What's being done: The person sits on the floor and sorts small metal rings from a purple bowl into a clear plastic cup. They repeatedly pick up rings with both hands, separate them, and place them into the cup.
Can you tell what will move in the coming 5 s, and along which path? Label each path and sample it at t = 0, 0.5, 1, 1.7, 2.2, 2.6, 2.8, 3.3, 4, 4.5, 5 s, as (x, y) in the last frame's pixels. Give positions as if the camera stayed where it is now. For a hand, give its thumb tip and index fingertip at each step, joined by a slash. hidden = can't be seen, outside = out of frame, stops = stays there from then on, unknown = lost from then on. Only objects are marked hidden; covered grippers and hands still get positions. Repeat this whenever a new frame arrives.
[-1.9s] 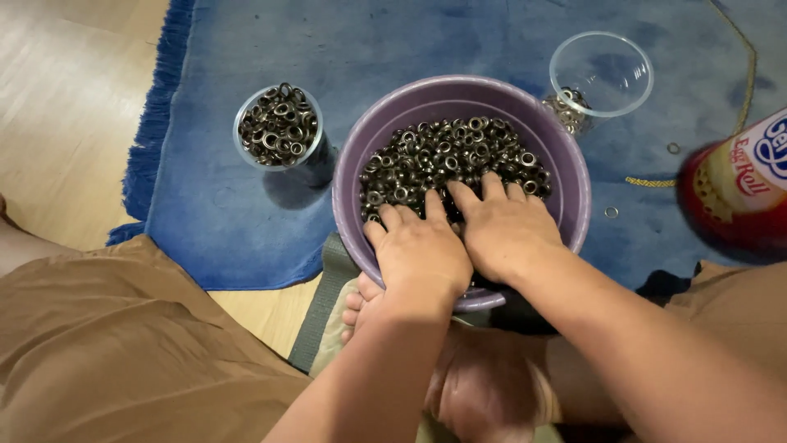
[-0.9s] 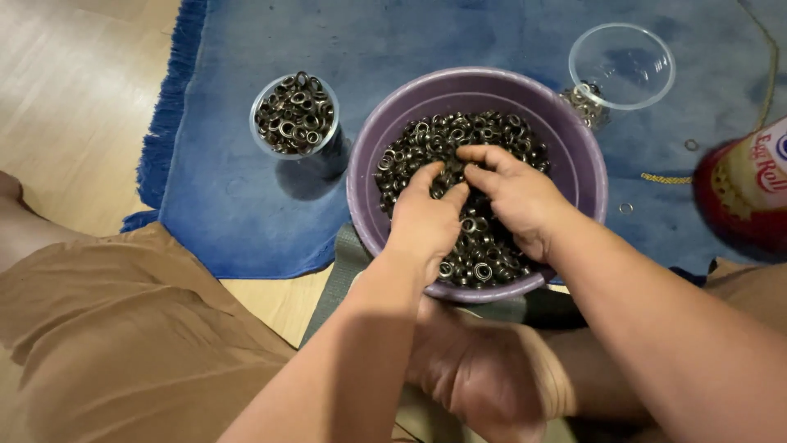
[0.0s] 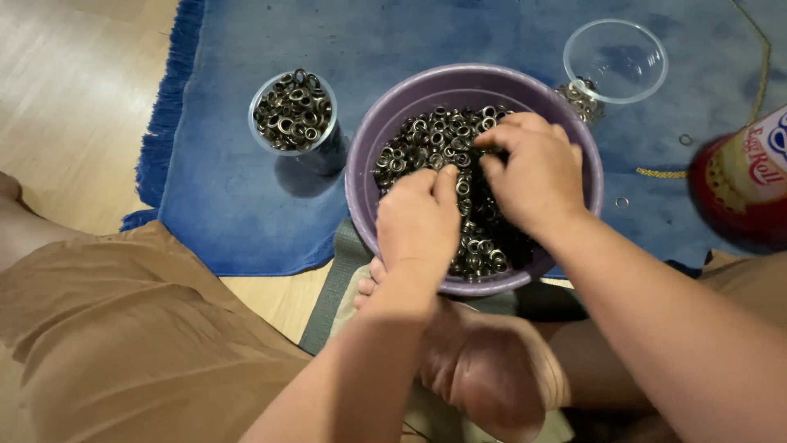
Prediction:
small metal ring: hidden hidden (484, 165) (614, 72) hidden hidden hidden hidden hidden hidden hidden
small metal ring: hidden hidden hidden hidden hidden (476, 187) (532, 140) hidden hidden hidden hidden
left hand: (451, 170)/(446, 187) (438, 174)/(440, 179) (459, 181)/(461, 179) (456, 218)/(455, 211) (454, 193)/(465, 177) (462, 203)/(476, 195) (459, 206)/(467, 192) (407, 149)/(412, 139) (449, 148)/(450, 148) (502, 190)/(500, 188) (479, 186)/(483, 188)
right hand: (484, 161)/(478, 147) (466, 167)/(467, 159) (493, 166)/(490, 152) (616, 74)/(623, 63) (485, 185)/(474, 163) (480, 196)/(472, 187) (536, 135)/(533, 132) (636, 90)/(620, 102) (522, 154)/(516, 142) (500, 190)/(495, 183) (486, 194)/(487, 189)

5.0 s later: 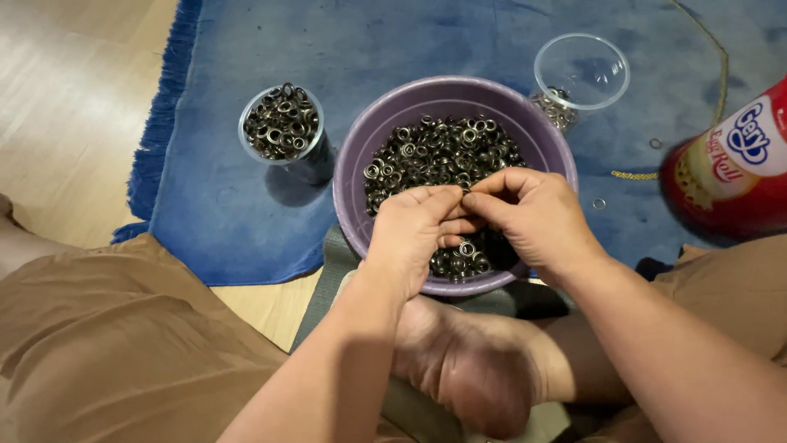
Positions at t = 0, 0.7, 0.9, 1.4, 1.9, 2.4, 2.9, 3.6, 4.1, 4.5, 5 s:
small metal ring: (466, 191) (465, 189) (507, 161) (593, 82) hidden hidden hidden hidden hidden hidden hidden
left hand: (461, 190)/(465, 193) (461, 201)/(457, 190) (468, 206)/(467, 197) (480, 226)/(475, 213) (466, 212)/(473, 211) (462, 208)/(462, 188) (452, 215)/(427, 171) (455, 204)/(394, 166) (446, 218)/(453, 200) (456, 210)/(459, 207) (450, 200)/(453, 193)
right hand: (467, 197)/(467, 192) (473, 196)/(468, 178) (517, 159)/(508, 143) (601, 77)/(603, 65) (481, 209)/(462, 196) (484, 198)/(480, 190) (462, 225)/(450, 202) (464, 212)/(457, 197) (457, 243)/(453, 218) (469, 216)/(464, 213) (479, 203)/(467, 196)

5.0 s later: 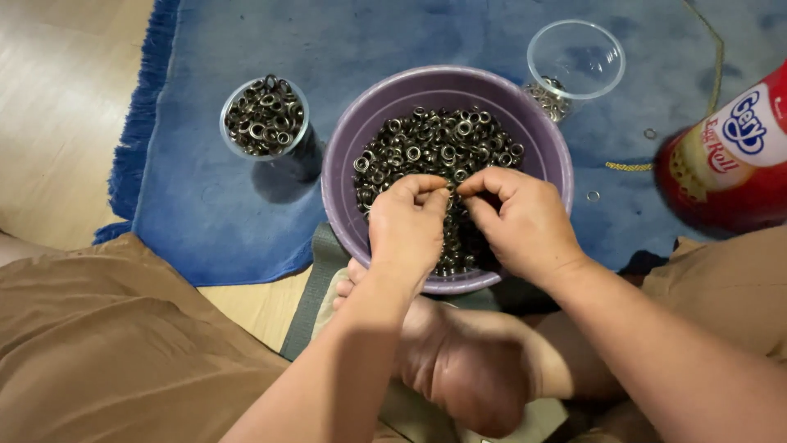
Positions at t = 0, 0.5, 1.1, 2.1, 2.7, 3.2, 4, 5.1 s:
small metal ring: hidden hidden (457, 190) (461, 188) (556, 87) hidden hidden hidden
left hand: (442, 196)/(445, 188) (447, 200)/(443, 181) (449, 201)/(455, 183) (455, 202)/(459, 193) (457, 222)/(444, 195) (458, 203)/(451, 193) (464, 208)/(459, 199) (443, 185)/(446, 178)
right hand: (471, 199)/(459, 192) (472, 197)/(461, 188) (466, 197)/(457, 187) (473, 193)/(462, 180) (577, 84)/(593, 51) (524, 131)/(520, 111) (473, 187)/(460, 182) (476, 182)/(476, 173)

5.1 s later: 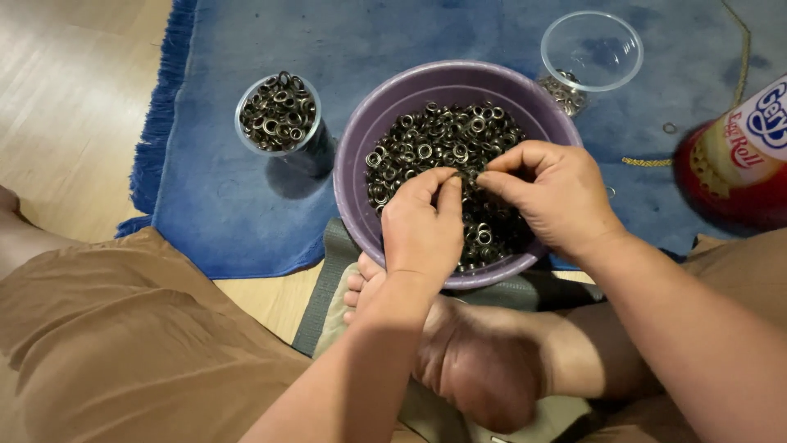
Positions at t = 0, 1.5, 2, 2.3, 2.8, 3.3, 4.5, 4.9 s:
left hand: (452, 179)/(455, 172) (466, 173)/(472, 193) (465, 174)/(467, 177) (461, 181)/(457, 168) (464, 221)/(468, 215) (459, 197)/(457, 179) (460, 203)/(464, 195) (444, 190)/(450, 180)
right hand: (486, 176)/(486, 167) (464, 204)/(463, 156) (467, 193)/(460, 162) (461, 204)/(455, 180) (477, 221)/(475, 218) (478, 184)/(468, 175) (473, 205)/(473, 196) (477, 187)/(468, 176)

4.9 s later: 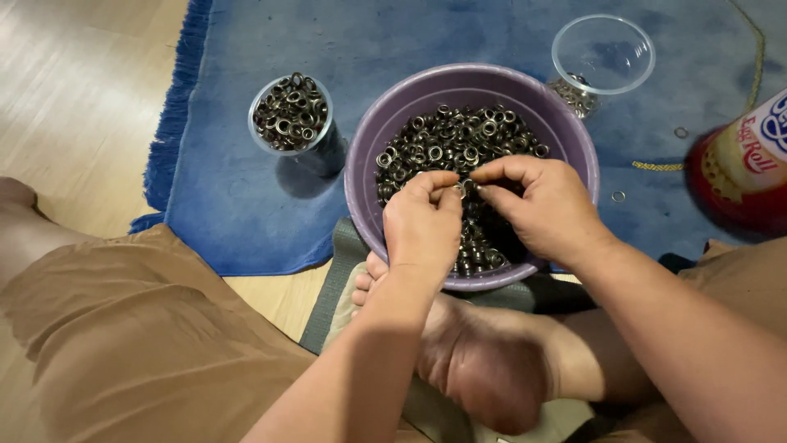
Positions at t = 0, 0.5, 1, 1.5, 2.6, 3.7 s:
small metal ring: (470, 185) (578, 93) hidden hidden hidden hidden
left hand: (448, 190)/(455, 181) (488, 227)/(470, 200) (472, 216)/(469, 195) (456, 205)/(463, 198) (465, 190)/(471, 181) (485, 225)/(480, 220)
right hand: (481, 188)/(473, 176) (569, 101)/(583, 83) (616, 79)/(608, 67) (497, 219)/(485, 199) (482, 197)/(479, 198) (515, 185)/(502, 171)

